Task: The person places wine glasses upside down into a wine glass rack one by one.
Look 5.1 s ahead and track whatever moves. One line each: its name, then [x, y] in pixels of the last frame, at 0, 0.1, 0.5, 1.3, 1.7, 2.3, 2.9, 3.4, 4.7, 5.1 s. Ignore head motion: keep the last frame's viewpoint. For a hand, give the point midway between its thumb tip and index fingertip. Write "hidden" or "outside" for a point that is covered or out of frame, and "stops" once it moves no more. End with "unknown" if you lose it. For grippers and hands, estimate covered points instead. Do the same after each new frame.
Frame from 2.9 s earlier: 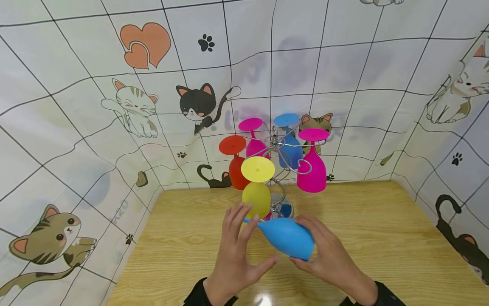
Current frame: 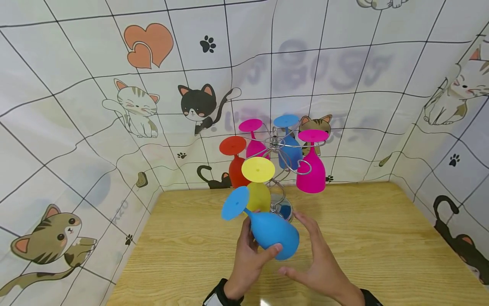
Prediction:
blue plastic wine glass: [268, 230] [269, 230] [277, 231] [290, 238] [291, 241] [294, 238] [313, 223] [325, 202] [308, 180] [298, 179]
left hand: [272, 225] [273, 224] [281, 229] [295, 241] [295, 244] [286, 246] [272, 244] [270, 245] [271, 250] [270, 250]
right hand: [291, 241] [293, 240] [293, 238] [291, 238] [291, 241] [295, 237] [315, 220] [332, 199] [312, 176] [301, 176]

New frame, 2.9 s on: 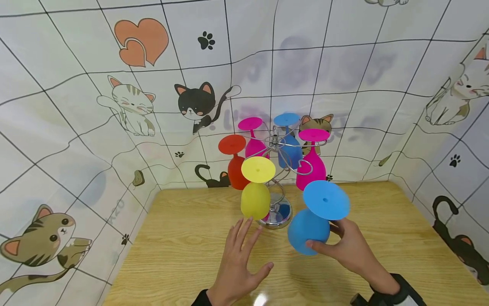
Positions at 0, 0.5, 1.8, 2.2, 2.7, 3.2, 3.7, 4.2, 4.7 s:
blue plastic wine glass: [313, 224] [326, 203] [308, 180] [298, 179] [289, 180] [287, 185] [289, 191] [293, 195] [298, 195]
right hand: [316, 222] [332, 200] [312, 177] [301, 176] [292, 178] [290, 184] [293, 188] [296, 191] [301, 191]

